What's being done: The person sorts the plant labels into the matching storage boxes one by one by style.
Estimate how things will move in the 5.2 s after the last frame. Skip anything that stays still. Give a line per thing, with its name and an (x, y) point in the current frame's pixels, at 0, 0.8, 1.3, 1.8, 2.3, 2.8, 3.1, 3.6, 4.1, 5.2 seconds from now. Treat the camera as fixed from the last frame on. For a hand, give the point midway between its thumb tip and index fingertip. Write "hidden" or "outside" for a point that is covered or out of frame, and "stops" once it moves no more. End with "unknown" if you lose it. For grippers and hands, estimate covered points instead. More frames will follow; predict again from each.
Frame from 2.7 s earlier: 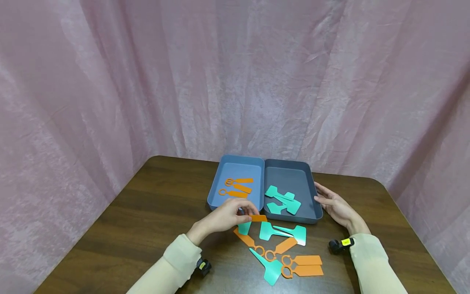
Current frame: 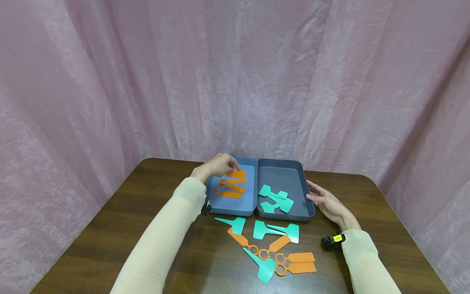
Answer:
orange ring-top plant label: (233, 174) (231, 188) stops
green T-shaped plant label: (235, 224) (235, 224) (235, 224) (235, 224) (235, 224) (235, 224) (235, 224) (235, 224) (235, 224) (230, 235)
left hand: (234, 170) (235, 169) (236, 175) (237, 182) (239, 186) (236, 194) (234, 202) (233, 218) (232, 224) (225, 233)

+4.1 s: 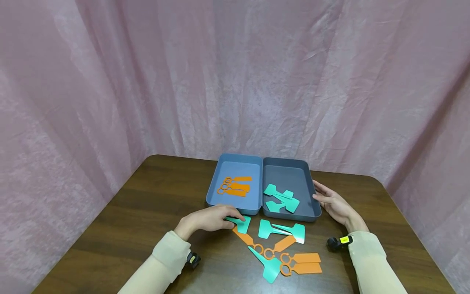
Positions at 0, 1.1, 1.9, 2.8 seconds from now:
green T-shaped plant label: (240, 223) (235, 234) (235, 234) (243, 215)
left hand: (238, 223) (230, 232) (232, 231) (238, 218)

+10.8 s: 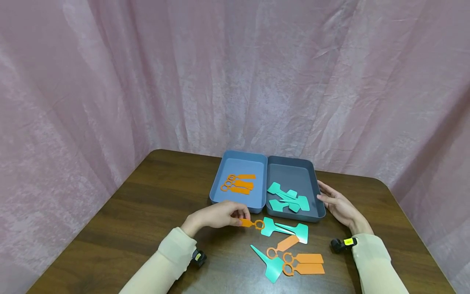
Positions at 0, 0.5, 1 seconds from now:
orange ring-top plant label: (248, 223) (248, 213) (246, 193)
left hand: (243, 223) (242, 212) (241, 193)

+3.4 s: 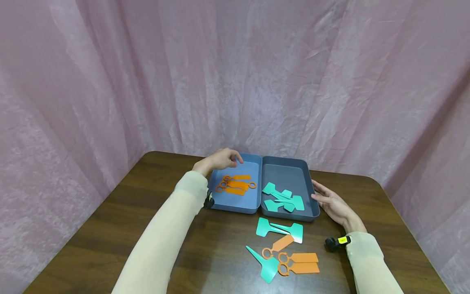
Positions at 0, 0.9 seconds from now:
left hand: (238, 164) (240, 174)

